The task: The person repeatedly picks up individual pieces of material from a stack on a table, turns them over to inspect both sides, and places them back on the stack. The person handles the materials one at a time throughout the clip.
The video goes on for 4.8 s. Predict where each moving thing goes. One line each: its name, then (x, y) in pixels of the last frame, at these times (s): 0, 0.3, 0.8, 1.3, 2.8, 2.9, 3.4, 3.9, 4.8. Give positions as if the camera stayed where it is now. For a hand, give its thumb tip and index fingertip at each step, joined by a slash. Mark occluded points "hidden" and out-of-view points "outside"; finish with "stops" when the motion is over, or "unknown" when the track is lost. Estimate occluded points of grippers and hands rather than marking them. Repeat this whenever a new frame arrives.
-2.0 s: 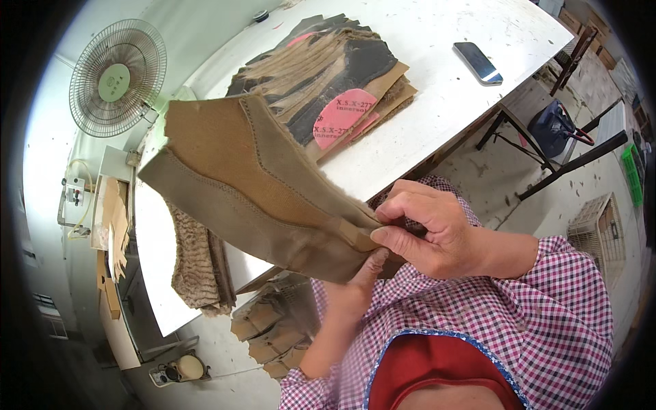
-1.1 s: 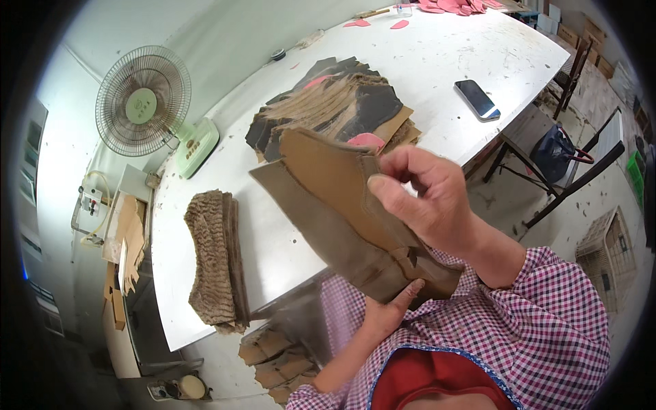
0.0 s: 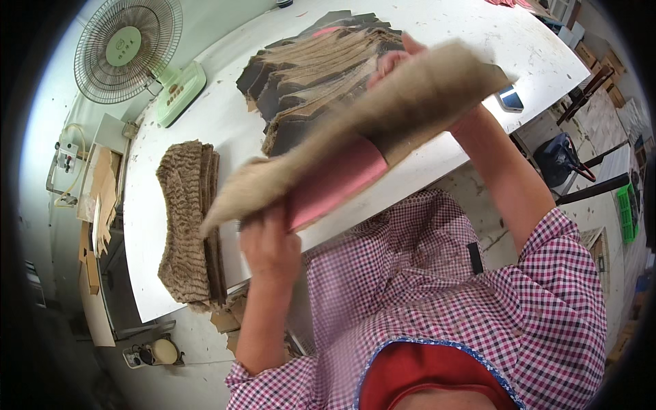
brown shoe upper with attached fur lining: (354, 138) (368, 201) (366, 198) (366, 197) (323, 188) (212, 178) (191, 224) stops
grey-backed brown fur lining: (299, 133) (299, 133) (299, 133) (299, 133) (299, 133) (299, 133) (299, 133) (346, 110) (323, 148)
tan shoe upper with printed pink patch: (365, 126) (365, 126) (365, 126) (365, 126) (365, 126) (365, 126) (365, 126) (365, 126) (329, 199)
left hand: (272, 219)/(277, 191) (355, 238)/(348, 215) (279, 227)/(285, 202) (296, 207)/(291, 211) (274, 188)/(271, 206) (182, 192)/(192, 216) (174, 213)/(160, 213) (341, 161)/(340, 150) (352, 197)/(355, 175)
right hand: (402, 45)/(372, 72) (399, 143)/(401, 142) (367, 205)/(353, 190) (367, 219)/(351, 195) (449, 125)/(435, 114) (449, 128)/(435, 118) (436, 130)/(428, 122) (351, 111)/(356, 131) (370, 228)/(377, 154)

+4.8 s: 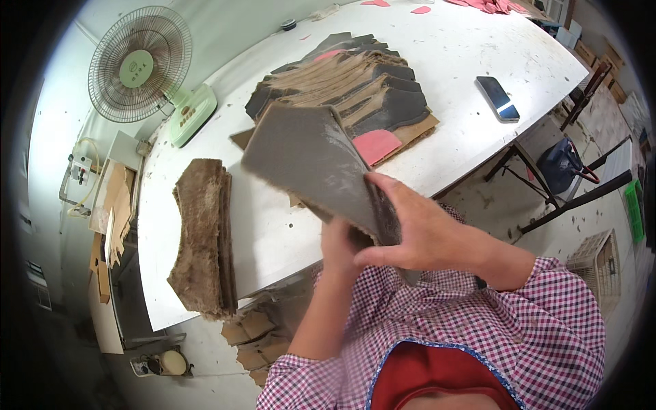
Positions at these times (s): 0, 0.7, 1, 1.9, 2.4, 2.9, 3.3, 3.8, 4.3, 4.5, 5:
grey-backed brown fur lining: (323, 169) (386, 195) (383, 203) (363, 181) (367, 181) (371, 199) (392, 211) (384, 216) (348, 210) (346, 210) (356, 207)
tan shoe upper with printed pink patch: (333, 215) (343, 231) (352, 233) (328, 228) (335, 229) (342, 240) (343, 254) (362, 256) (332, 259) (332, 261) (342, 258)
left hand: (352, 214)/(357, 192) (332, 265)/(345, 221) (338, 263)/(352, 225) (343, 273)/(354, 232) (315, 266)/(328, 224) (294, 231)/(313, 202) (299, 259)/(314, 223) (320, 267)/(335, 229) (290, 270)/(304, 230) (288, 276)/(302, 233) (313, 270)/(328, 231)
right hand: (367, 243)/(376, 173) (380, 189)/(376, 189) (365, 207)/(363, 200) (401, 234)/(400, 222) (406, 221)/(406, 218) (402, 202)/(386, 190) (392, 164)/(371, 163) (340, 206)/(335, 204) (380, 254)/(384, 233) (387, 263)/(389, 246) (389, 253)/(394, 236)

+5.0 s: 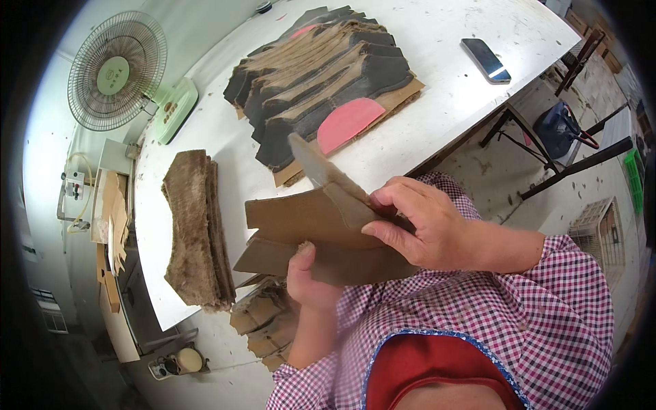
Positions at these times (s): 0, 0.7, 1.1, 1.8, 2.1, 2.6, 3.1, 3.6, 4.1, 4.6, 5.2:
grey-backed brown fur lining: (336, 179) (337, 192) (334, 206) (433, 212) (421, 211) (385, 179) (378, 194) (355, 188) (358, 199) (348, 192) (345, 183)
tan shoe upper with printed pink patch: (328, 236) (339, 244) (344, 244) (350, 170) (332, 191) (320, 206) (318, 207) (303, 209) (313, 206) (290, 195) (278, 175)
left hand: (298, 251)/(312, 209) (320, 254)/(338, 215) (333, 255)/(345, 211) (403, 275)/(404, 241) (384, 268)/(380, 229) (359, 286)/(352, 232) (349, 262)/(333, 217) (342, 266)/(324, 217) (347, 256)/(326, 217) (360, 245)/(329, 217) (374, 247)/(353, 222)
right hand: (376, 227)/(379, 208) (375, 227)/(383, 216) (374, 226)/(389, 220) (384, 76)/(377, 101) (381, 158)/(361, 186) (389, 134)/(388, 142) (365, 169)/(364, 176) (390, 227)/(392, 206) (399, 242)/(400, 230) (384, 232)/(388, 219) (376, 229)/(381, 218)

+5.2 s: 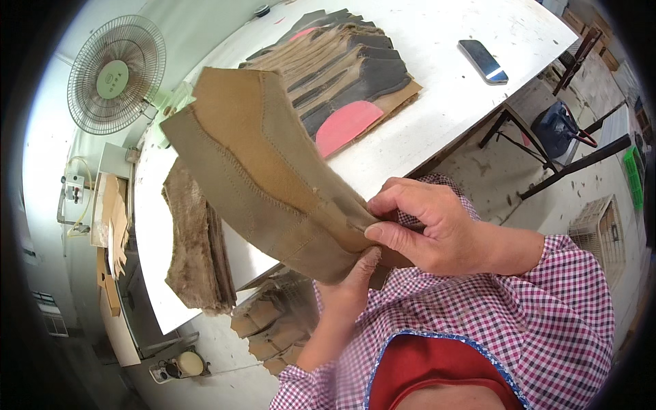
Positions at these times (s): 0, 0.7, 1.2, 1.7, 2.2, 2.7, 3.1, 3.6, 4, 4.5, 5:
grey-backed brown fur lining: (343, 187) (306, 74) (330, 90) (362, 172) (371, 165) (370, 170) (373, 172) (380, 170) (377, 178) (386, 169) (383, 171)
tan shoe upper with printed pink patch: (277, 179) (310, 173) (323, 171) (346, 219) hidden hidden hidden hidden hidden hidden hidden
left hand: (373, 250)/(352, 225) (406, 250)/(392, 231) (387, 249)/(373, 233) (317, 223)/(303, 200) (357, 220)/(349, 199) (343, 236)/(343, 222) (345, 242)/(342, 225) (305, 178)/(316, 171) (341, 194)/(337, 173) (362, 206)/(353, 170) (375, 206)/(370, 165)
right hand: (375, 232)/(379, 222) (379, 192)/(376, 184) (389, 144)/(383, 131) (385, 93)/(397, 122) (368, 215)/(336, 178) (357, 203)/(319, 190) (364, 205)/(323, 196) (342, 226)/(316, 208) (448, 157)/(431, 136) (428, 117)/(435, 117) (435, 117)/(441, 116)

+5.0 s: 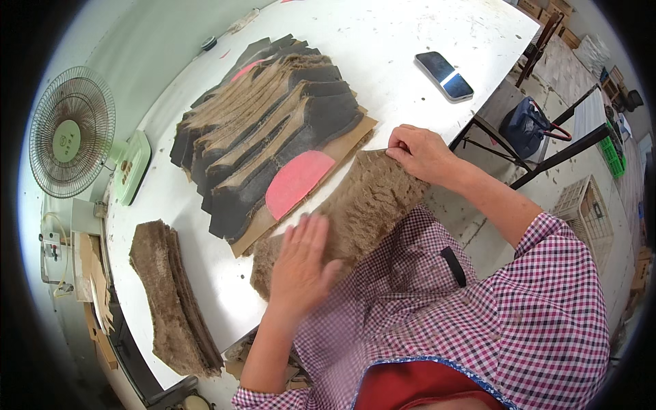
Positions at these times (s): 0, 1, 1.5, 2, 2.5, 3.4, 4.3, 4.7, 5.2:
grey-backed brown fur lining: (343, 220) (323, 231) (210, 238) (170, 295) stops
grey-backed brown fur lining: (282, 156) (282, 156) (282, 156) (282, 156) (281, 155) (379, 201) (275, 224) (341, 199) (344, 230)
tan shoe upper with plain pink patch: (300, 184) (300, 184) (300, 184) (300, 184) (300, 184) (298, 157) (285, 265) (287, 268) (301, 273)
left hand: (339, 258)/(328, 218) (353, 208)/(339, 193) (184, 235)/(189, 242) (148, 284)/(148, 294) (235, 200)/(225, 200) (281, 179)/(273, 164) (307, 268)/(307, 241) (293, 312)/(299, 262) (300, 310)/(302, 261)
right hand: (393, 151)/(400, 148) (380, 183)/(373, 145) (393, 150)/(387, 128) (384, 154)/(382, 130) (279, 166)/(289, 168) (397, 196)/(378, 177) (341, 261)/(334, 221) (346, 199)/(338, 197) (330, 214)/(329, 203)

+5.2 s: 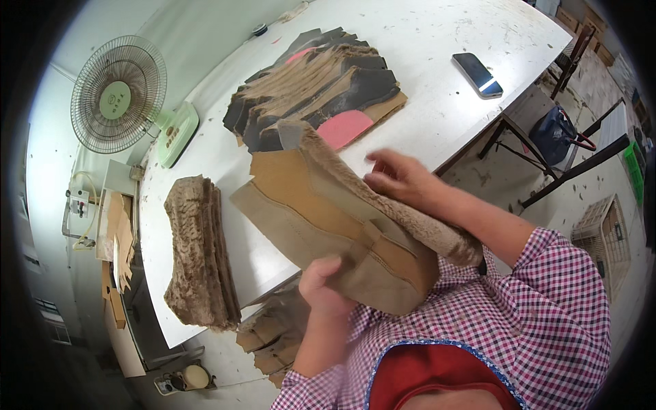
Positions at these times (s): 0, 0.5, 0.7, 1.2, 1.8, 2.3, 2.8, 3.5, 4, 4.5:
grey-backed brown fur lining: (379, 200) (330, 168) (335, 169) (348, 164) (355, 186) (383, 186) (373, 201) (327, 207) (329, 208) (329, 218)
tan shoe upper with plain pink patch: (336, 231) (320, 229) (318, 230) (329, 223) (334, 239) (340, 249) (358, 249) (327, 260) (331, 260) (338, 267)
left hand: (331, 262)/(339, 219) (339, 272)/(349, 227) (340, 272)/(350, 232) (326, 264)/(335, 222) (285, 234)/(300, 204) (300, 264)/(310, 223) (315, 260)/(326, 220) (289, 279)/(297, 231) (302, 274)/(311, 233) (317, 274)/(335, 235)
right hand: (369, 181)/(368, 174) (387, 223)/(382, 207) (392, 226)/(385, 212) (396, 218)/(394, 210) (387, 183)/(367, 178) (360, 159)/(351, 162) (328, 200)/(324, 200) (378, 251)/(378, 237) (376, 243)/(377, 229) (374, 249)/(380, 235)

